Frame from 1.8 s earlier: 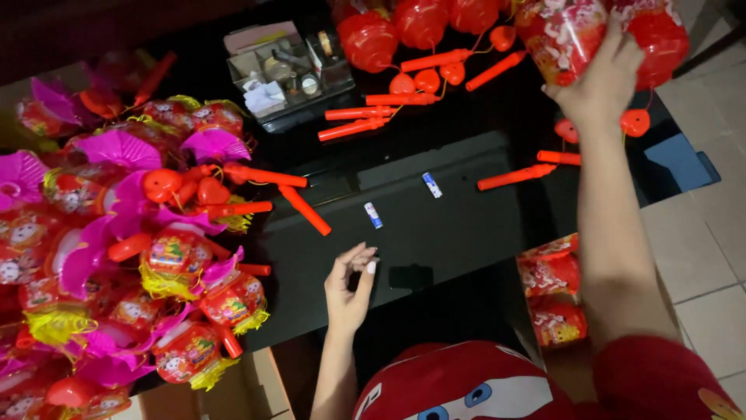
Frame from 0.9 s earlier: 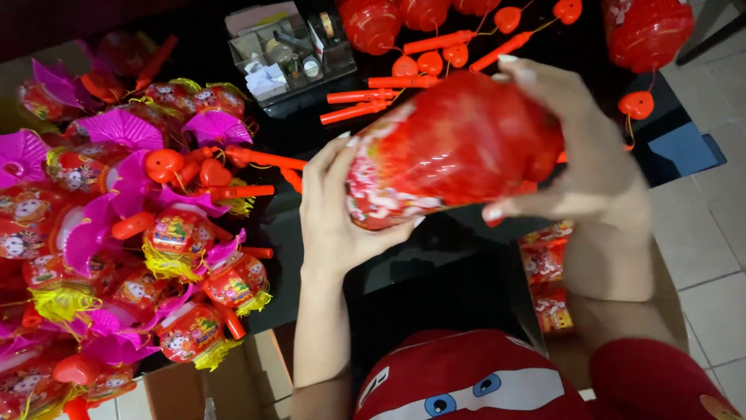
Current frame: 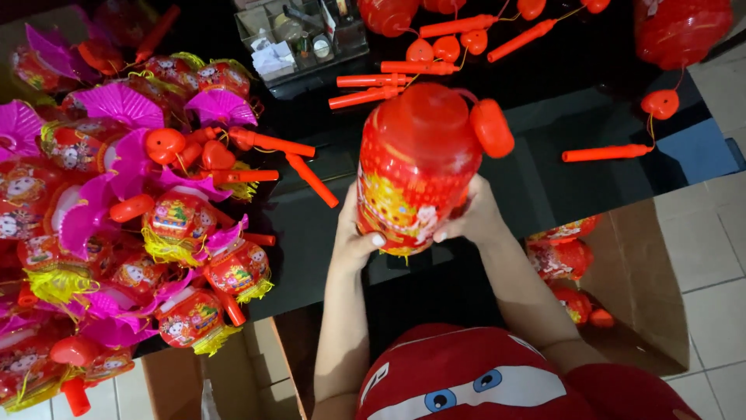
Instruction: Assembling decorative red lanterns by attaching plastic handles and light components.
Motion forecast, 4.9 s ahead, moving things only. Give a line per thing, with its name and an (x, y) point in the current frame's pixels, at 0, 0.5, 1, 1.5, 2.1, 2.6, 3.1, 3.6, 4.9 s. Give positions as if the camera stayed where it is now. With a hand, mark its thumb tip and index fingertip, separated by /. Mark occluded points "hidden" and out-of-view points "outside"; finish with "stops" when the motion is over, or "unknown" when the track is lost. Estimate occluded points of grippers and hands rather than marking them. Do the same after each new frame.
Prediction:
red cylindrical lantern with yellow tassel: (417, 169) (413, 184) (402, 193) (418, 151) (444, 104) (447, 109) (463, 101) (458, 103) (467, 103)
red plastic tube handle: hidden hidden hidden (467, 185) (478, 168) (478, 169) (489, 162) (484, 162) (478, 187)
left hand: (391, 241)/(378, 171) (434, 224)/(392, 141) (383, 188)/(406, 179) (418, 202)/(353, 114) (417, 210)/(413, 232) (391, 196)/(391, 176) (372, 192)/(379, 204) (421, 201)/(419, 205) (406, 200)/(387, 162)
right hand: (421, 243)/(428, 180) (423, 218)/(432, 170) (429, 212)/(449, 158) (422, 221)/(438, 158) (444, 160)/(459, 106) (454, 154)/(461, 106) (476, 147)/(477, 96) (461, 145)/(472, 99) (500, 129)/(474, 94)

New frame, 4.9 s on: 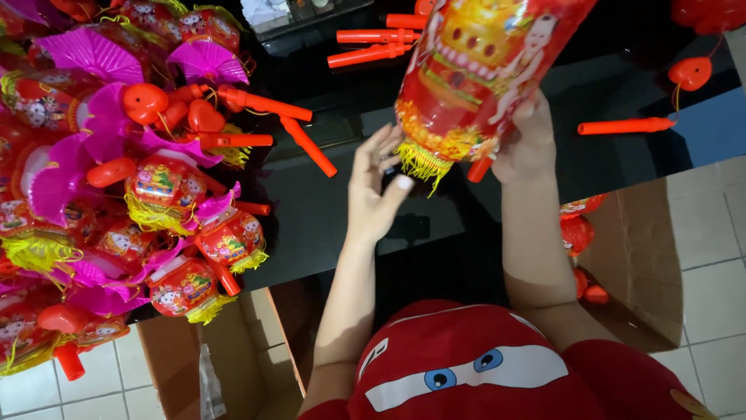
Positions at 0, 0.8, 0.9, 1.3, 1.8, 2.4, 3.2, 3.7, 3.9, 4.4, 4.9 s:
red cylindrical lantern with yellow tassel: (484, 64) (468, 75) (470, 74) (431, 90) (373, 124) (363, 121) (388, 113) (384, 125) (384, 126) (384, 124) (389, 160)
red plastic tube handle: (486, 161) (479, 173) (479, 173) (482, 136) (485, 136) (464, 145) (476, 148) (469, 143) (469, 143) (465, 144) (463, 147)
left hand: (409, 174)/(389, 130) (387, 151)/(404, 136) (399, 160)/(410, 159) (422, 171)/(355, 119) (347, 161)/(367, 135) (337, 154)/(366, 130) (413, 188)/(361, 123) (346, 154)/(377, 137) (347, 153)/(377, 137) (393, 181)/(371, 128) (399, 177)/(346, 121)
right hand: (520, 97)/(492, 54) (511, 120)/(473, 72) (513, 118)/(474, 72) (442, 145)/(449, 90) (488, 127)/(457, 93) (471, 120)/(435, 104) (452, 155)/(471, 99) (486, 122)/(444, 105) (486, 121)/(445, 105) (477, 129)/(443, 103) (455, 170)/(468, 134)

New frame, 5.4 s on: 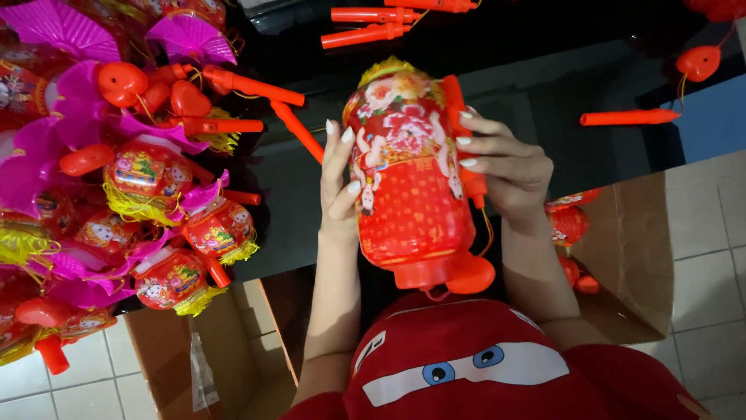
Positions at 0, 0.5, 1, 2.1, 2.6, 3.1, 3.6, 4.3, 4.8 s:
red cylindrical lantern with yellow tassel: (406, 175) (375, 143) (367, 142) (309, 156) stops
red plastic tube handle: (464, 140) (453, 147) (444, 137) (431, 157) (437, 157) (438, 151) (437, 146) (426, 149) (427, 150)
left hand: (397, 195)/(367, 147) (369, 187)/(365, 139) (368, 148)/(354, 141) (406, 136)/(410, 118) (397, 138)/(405, 122) (394, 135)/(402, 119) (387, 132)/(396, 115) (392, 135)/(399, 119) (395, 136)/(401, 121)
right hand: (470, 175)/(466, 166) (456, 140)/(450, 116) (455, 113)/(434, 107) (454, 162)/(444, 183) (458, 166)/(456, 175) (462, 165)/(464, 155) (462, 164)/(470, 134) (466, 163)/(455, 146) (466, 165)/(458, 141)

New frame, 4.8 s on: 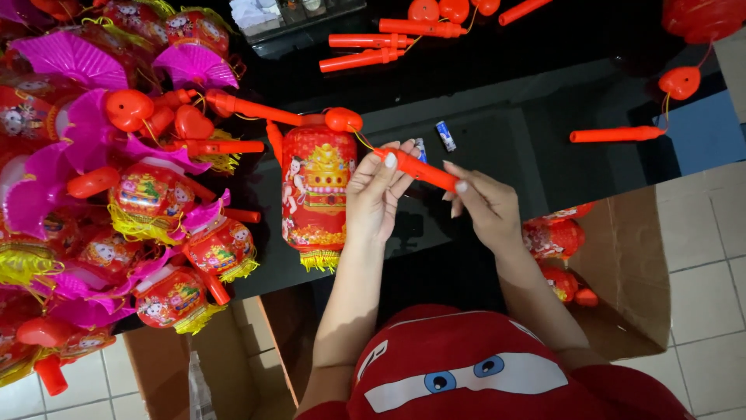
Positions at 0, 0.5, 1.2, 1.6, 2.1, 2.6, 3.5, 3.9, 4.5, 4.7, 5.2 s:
red plastic tube handle: (422, 171) (453, 154) (404, 159) (405, 167) (411, 168) (413, 168) (430, 165) (437, 170) (427, 170) (427, 170) (421, 162)
blue and white battery: (420, 148) (420, 148) (423, 157) (438, 155) hidden hidden hidden hidden hidden hidden hidden
left hand: (391, 159)/(397, 144) (380, 155)/(387, 156) (414, 169)/(382, 169) (417, 174)/(385, 176) (423, 178)/(392, 179) (424, 179)/(393, 177) (417, 175)/(399, 172) (390, 140)/(399, 129) (409, 150)/(402, 139) (411, 149)/(406, 138) (413, 150)/(410, 133)
right hand: (460, 185)/(452, 163) (458, 179)/(467, 171) (424, 164)/(426, 152) (448, 161)/(444, 143) (435, 157)/(438, 136) (451, 137)/(448, 102) (432, 163)/(427, 145) (441, 164)/(435, 143) (419, 176)/(426, 155) (419, 177)/(425, 158) (425, 175)/(433, 151)

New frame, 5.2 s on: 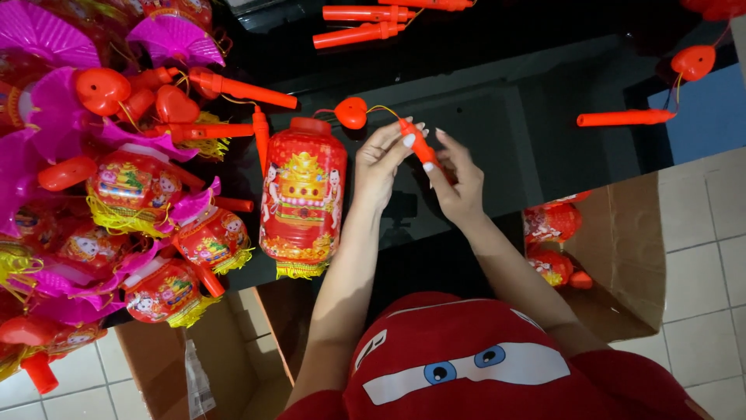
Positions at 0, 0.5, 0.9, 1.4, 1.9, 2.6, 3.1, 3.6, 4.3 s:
right hand: (427, 163)/(436, 137) (424, 168)/(432, 153) (420, 167)/(431, 149) (423, 164)/(423, 146) (424, 159)/(420, 140) (413, 163)/(424, 142) (416, 156)/(416, 146) (415, 158)/(422, 141) (407, 163)/(412, 142)

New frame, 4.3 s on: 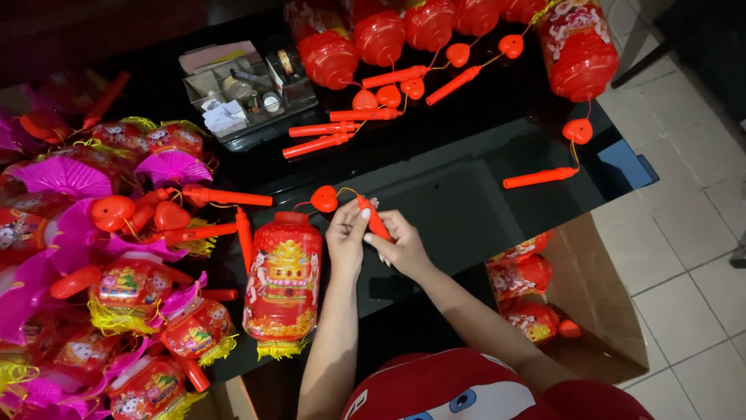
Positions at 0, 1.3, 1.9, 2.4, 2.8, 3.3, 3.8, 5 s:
red cylindrical lantern with yellow tassel: (283, 278) (326, 237) (328, 236) (332, 235) (332, 235) (333, 238) (334, 237) (333, 231)
red plastic tube handle: (375, 223) (388, 220) (385, 218) (387, 222) (385, 222) (388, 219) (388, 219) (394, 224)
left hand: (368, 214)/(363, 197) (299, 258)/(311, 239) (297, 255)/(316, 239) (299, 255)/(320, 240) (305, 257)/(323, 243) (310, 261)/(321, 239) (313, 263)/(319, 238) (312, 242)/(315, 235)
right hand: (368, 237)/(371, 219) (388, 215)/(377, 223) (387, 218)/(378, 226) (388, 214)/(376, 220) (388, 218)/(380, 227) (389, 218)/(376, 223) (390, 216)/(378, 227) (394, 223)/(384, 211)

